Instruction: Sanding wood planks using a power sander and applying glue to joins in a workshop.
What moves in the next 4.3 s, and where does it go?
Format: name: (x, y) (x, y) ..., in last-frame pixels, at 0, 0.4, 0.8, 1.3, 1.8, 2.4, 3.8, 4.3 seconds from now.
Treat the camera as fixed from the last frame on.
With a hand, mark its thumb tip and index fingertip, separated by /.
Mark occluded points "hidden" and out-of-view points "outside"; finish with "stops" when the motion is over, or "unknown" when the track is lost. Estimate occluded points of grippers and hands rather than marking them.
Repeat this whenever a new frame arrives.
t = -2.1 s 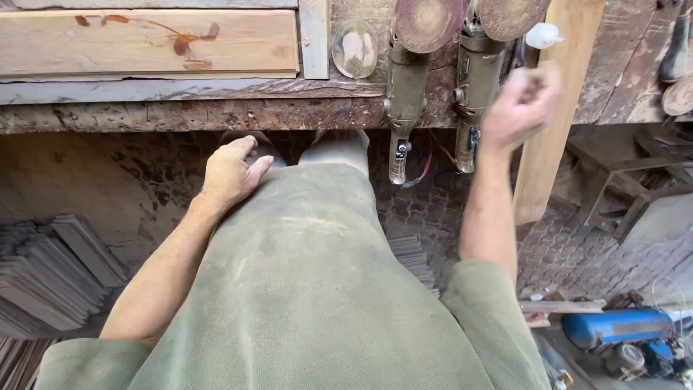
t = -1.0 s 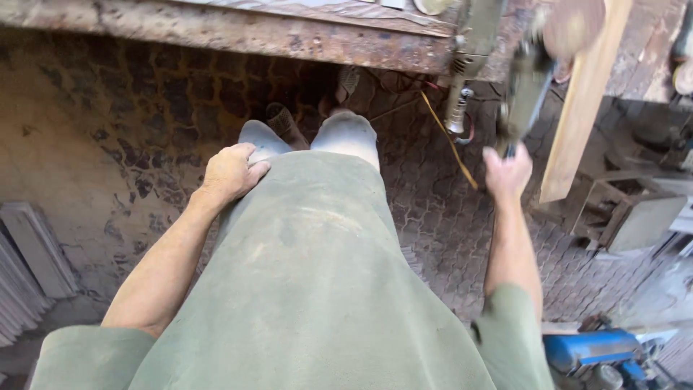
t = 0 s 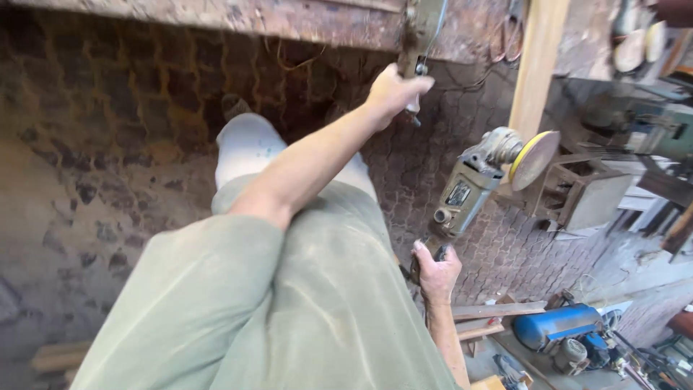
olive power sander with yellow cord: (468, 193) (500, 121) outside outside (653, 11) (647, 88) outside outside
olive power sander with red cord: (422, 27) (392, 32) (344, 181) (430, 55) (448, 10) (452, 13) (404, 4) (404, 4)
left hand: (427, 85)/(417, 81) (394, 87)/(377, 64) (317, 249)/(306, 229) (393, 149)/(388, 142) (434, 90)/(421, 80) (454, 86)/(441, 72) outside outside
right hand: (421, 247)/(425, 245) (465, 187)/(472, 180) (487, 76)/(505, 66) (376, 156)/(392, 139) (489, 170)/(509, 115) (501, 197)/(526, 152) outside outside

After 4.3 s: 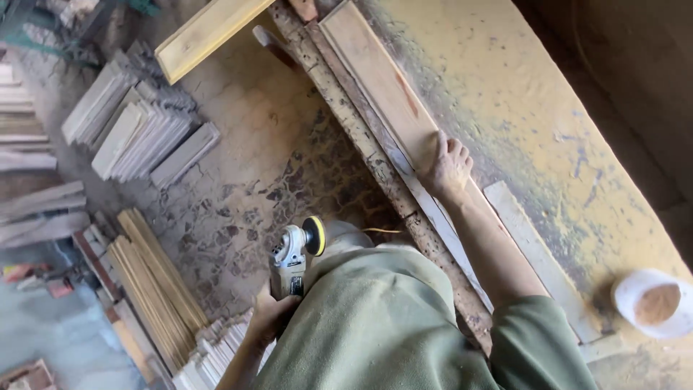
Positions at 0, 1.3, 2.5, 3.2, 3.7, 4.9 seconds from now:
olive power sander with yellow cord: (290, 269) (265, 114) (381, 153) (430, 251) (486, 327) (487, 357)
left hand: (308, 297)/(289, 279) (254, 136)/(257, 112) (325, 175)/(316, 170) (382, 281)/(371, 281) (437, 339)/(419, 319) (444, 368)/(426, 348)
right hand: (415, 171)/(440, 134) (429, 196)/(454, 175) (357, 145)/(371, 148) (410, 260)/(417, 255) (472, 326)/(468, 318) (476, 356)/(478, 349)

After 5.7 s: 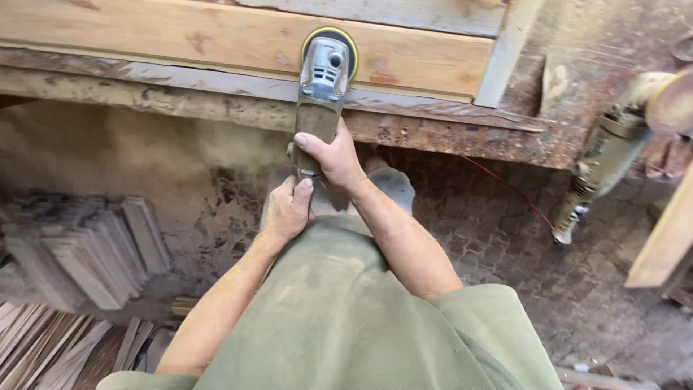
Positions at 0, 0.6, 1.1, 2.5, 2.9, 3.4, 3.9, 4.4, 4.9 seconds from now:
olive power sander with yellow cord: (319, 108) (349, 122) (242, 114) (406, 136) (244, 107) (195, 114) (400, 110) (218, 84) (280, 99)
left hand: (310, 179)/(307, 201) (323, 187)/(313, 182) (245, 183)/(251, 201) (362, 187)/(354, 188) (227, 177)/(230, 185) (202, 181)/(210, 200) (358, 163)/(348, 167) (230, 153)/(245, 176) (273, 168)/(266, 187)
right hand: (290, 142)/(306, 119) (324, 145)/(333, 132) (211, 145)/(231, 125) (396, 145)/(398, 132) (225, 133)/(236, 118) (167, 146)/(186, 127) (391, 118)/(387, 110) (189, 114)/(212, 90) (246, 125)/(264, 111)

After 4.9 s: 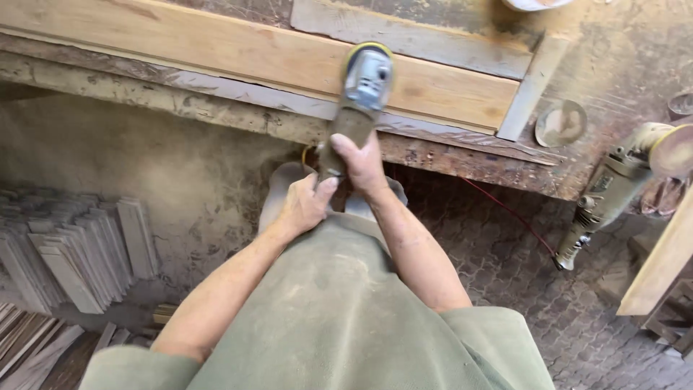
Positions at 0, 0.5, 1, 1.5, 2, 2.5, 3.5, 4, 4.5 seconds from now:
olive power sander with yellow cord: (357, 117) (424, 117) (107, 20) (52, 0) outside outside outside outside outside
left hand: (339, 181)/(323, 197) (381, 170)/(365, 173) (103, 105)/(122, 136) (17, 76)/(60, 112) outside outside outside outside/(29, 134) outside/(5, 130)
right hand: (325, 139)/(339, 126) (409, 126)/(411, 116) (84, 51)/(103, 38) (37, 25)/(67, 21) outside outside outside outside/(1, 39) outside

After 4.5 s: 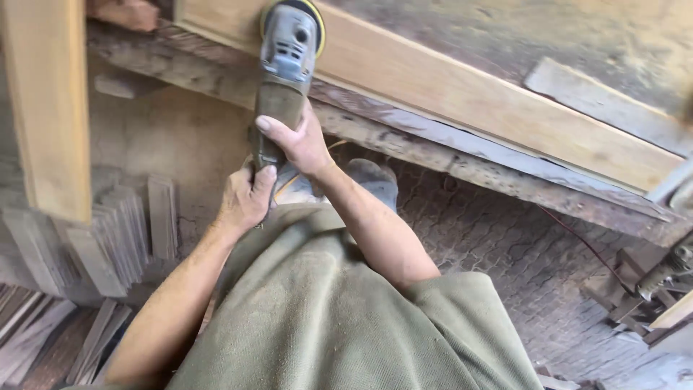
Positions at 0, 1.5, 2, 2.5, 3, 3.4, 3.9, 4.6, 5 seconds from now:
olive power sander with yellow cord: (281, 92) (286, 89) (173, 75) (502, 165) (555, 199) (485, 181) (568, 207) (210, 76) (257, 88)
left hand: (275, 163)/(273, 186) (273, 165)/(271, 176) (187, 156)/(208, 175) (471, 219)/(440, 218) (526, 250)/(493, 236) (461, 236)/(441, 238) (537, 250)/(499, 234) (217, 161)/(227, 182) (234, 160)/(238, 180)
right hand: (252, 122)/(270, 100) (257, 118)/(268, 102) (156, 115)/(172, 103) (479, 179)/(480, 162) (522, 209)/(522, 198) (462, 206)/(464, 191) (560, 207)/(547, 194) (175, 115)/(187, 92) (206, 107)/(227, 85)

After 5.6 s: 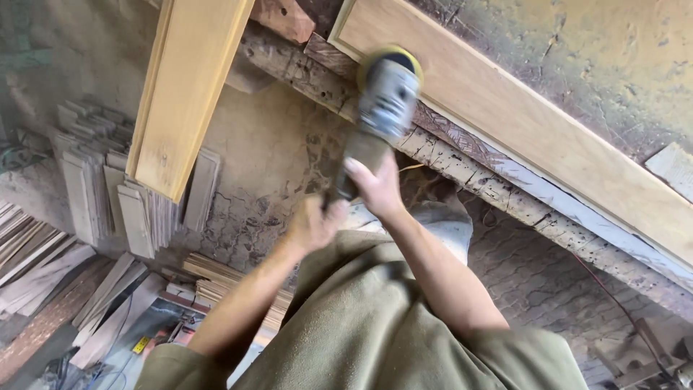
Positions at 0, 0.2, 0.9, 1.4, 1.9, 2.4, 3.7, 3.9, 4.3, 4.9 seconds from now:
olive power sander with yellow cord: (374, 135) (444, 187) (470, 204) (364, 124) (544, 243) (675, 328) (656, 311) (659, 328) (545, 253) (349, 160)
left hand: (346, 201)/(344, 224) (400, 232)/(379, 232) (422, 247)/(395, 249) (346, 195)/(342, 210) (504, 284)/(467, 280) (658, 365)/(605, 331) (616, 337)/(575, 314) (627, 357)/(580, 329) (509, 288)/(477, 273) (334, 227)/(333, 225)
right hand: (335, 160)/(348, 142) (421, 200)/(427, 188) (443, 215)/(449, 198) (349, 149)/(357, 122) (541, 254)/(545, 239) (670, 324)/(656, 299) (645, 310)/(635, 299) (652, 329)/(637, 308) (540, 259)/(534, 247) (340, 192)/(336, 154)

